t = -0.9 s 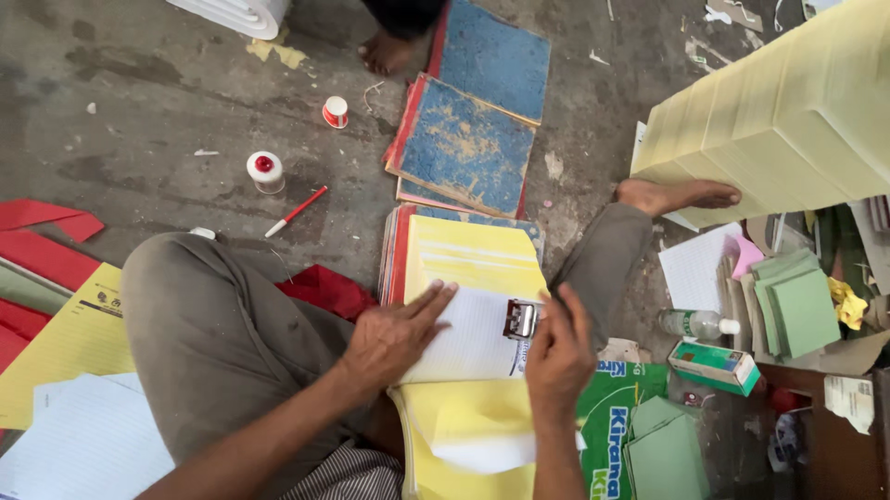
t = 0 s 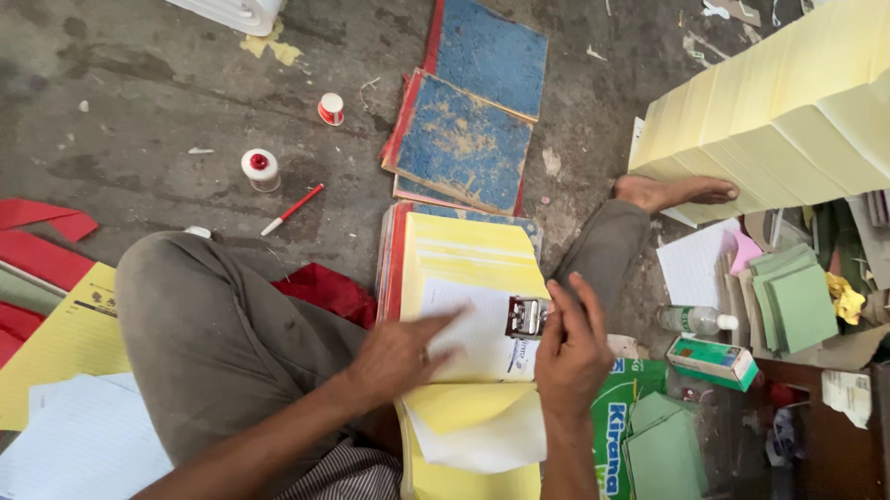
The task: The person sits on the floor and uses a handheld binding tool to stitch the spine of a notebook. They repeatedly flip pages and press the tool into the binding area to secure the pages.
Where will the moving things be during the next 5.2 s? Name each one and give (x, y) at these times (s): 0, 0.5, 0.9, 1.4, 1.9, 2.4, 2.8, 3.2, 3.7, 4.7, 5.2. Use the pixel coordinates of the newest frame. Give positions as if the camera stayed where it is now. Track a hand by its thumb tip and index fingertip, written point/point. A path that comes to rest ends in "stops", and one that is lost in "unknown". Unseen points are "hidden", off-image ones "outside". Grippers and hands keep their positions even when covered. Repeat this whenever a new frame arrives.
metal hand stamping tool with dark knob: (530, 318) (534, 319) (534, 309) (546, 309) (550, 309) (526, 317) (598, 295) (533, 273) (552, 282) stops
notebook with yellow and white pages: (470, 354) (474, 357) (474, 347) (468, 351) (465, 353) (464, 351) (465, 348) (458, 337) (447, 336) stops
left hand: (447, 351)/(458, 311) (449, 355)/(463, 315) (450, 372)/(471, 337) (416, 318)/(443, 291) (422, 328)/(448, 309) (417, 312)/(438, 287) (423, 419)/(438, 404) (391, 364)/(387, 358) (401, 281)/(384, 247) (416, 288)/(366, 257) (412, 290)/(363, 260)
right hand: (555, 312)/(553, 289) (556, 308)/(554, 288) (562, 308)/(562, 291) (578, 306)/(580, 290) (579, 293)/(580, 276) (546, 311)/(542, 291) (620, 284)/(622, 270) (540, 267)/(542, 255) (475, 314)/(484, 289) (545, 290)/(500, 276) (524, 291)/(482, 282)

